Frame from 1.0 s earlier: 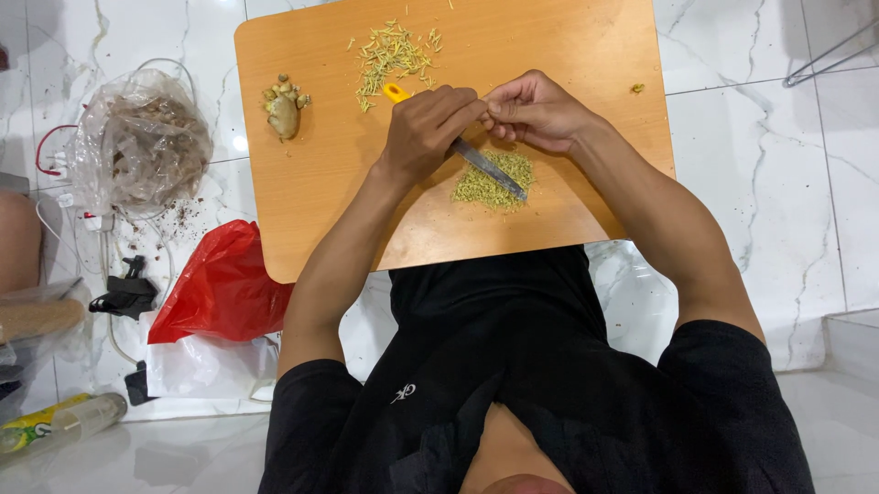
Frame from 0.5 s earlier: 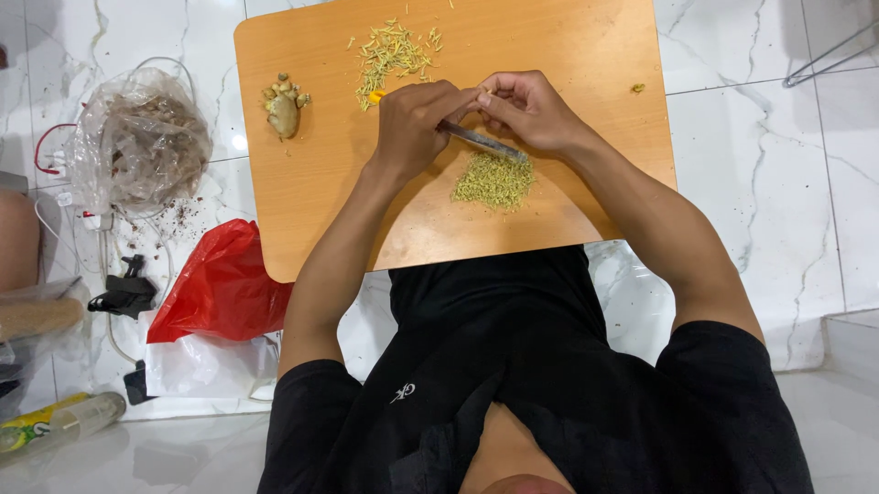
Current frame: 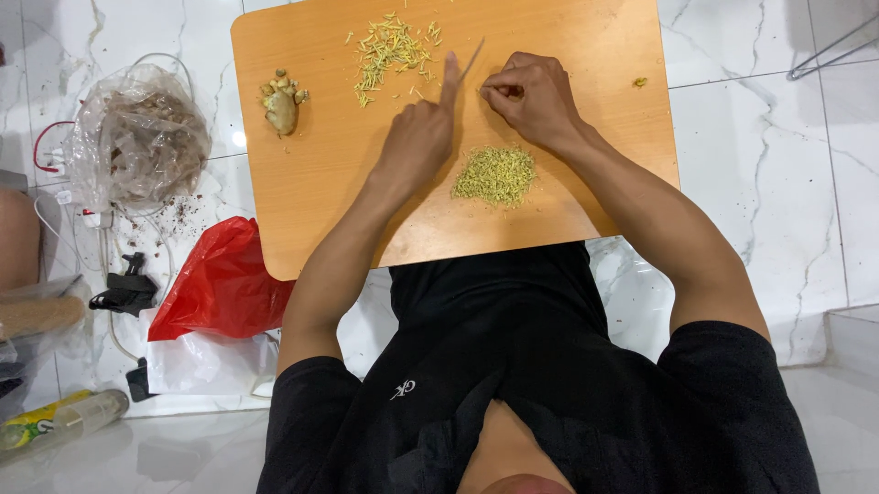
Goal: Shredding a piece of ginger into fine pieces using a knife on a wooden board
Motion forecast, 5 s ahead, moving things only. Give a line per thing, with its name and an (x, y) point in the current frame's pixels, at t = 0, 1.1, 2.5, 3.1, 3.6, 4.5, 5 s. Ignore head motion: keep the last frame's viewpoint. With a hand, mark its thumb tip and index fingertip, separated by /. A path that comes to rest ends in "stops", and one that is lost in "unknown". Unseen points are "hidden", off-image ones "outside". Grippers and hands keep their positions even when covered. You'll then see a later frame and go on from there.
knife with yellow handle: (459, 81) (468, 107) (472, 105) (476, 105) stops
left hand: (443, 116)/(447, 52) (459, 137)/(463, 84) (462, 133)/(464, 83) (468, 134)/(469, 85) (459, 138)/(467, 91) (467, 134)/(473, 86) (466, 135)/(471, 91)
right hand: (486, 91)/(484, 89) (487, 92)/(489, 92) (496, 91)/(494, 95) (495, 90)/(499, 93) (498, 93)/(497, 96) stops

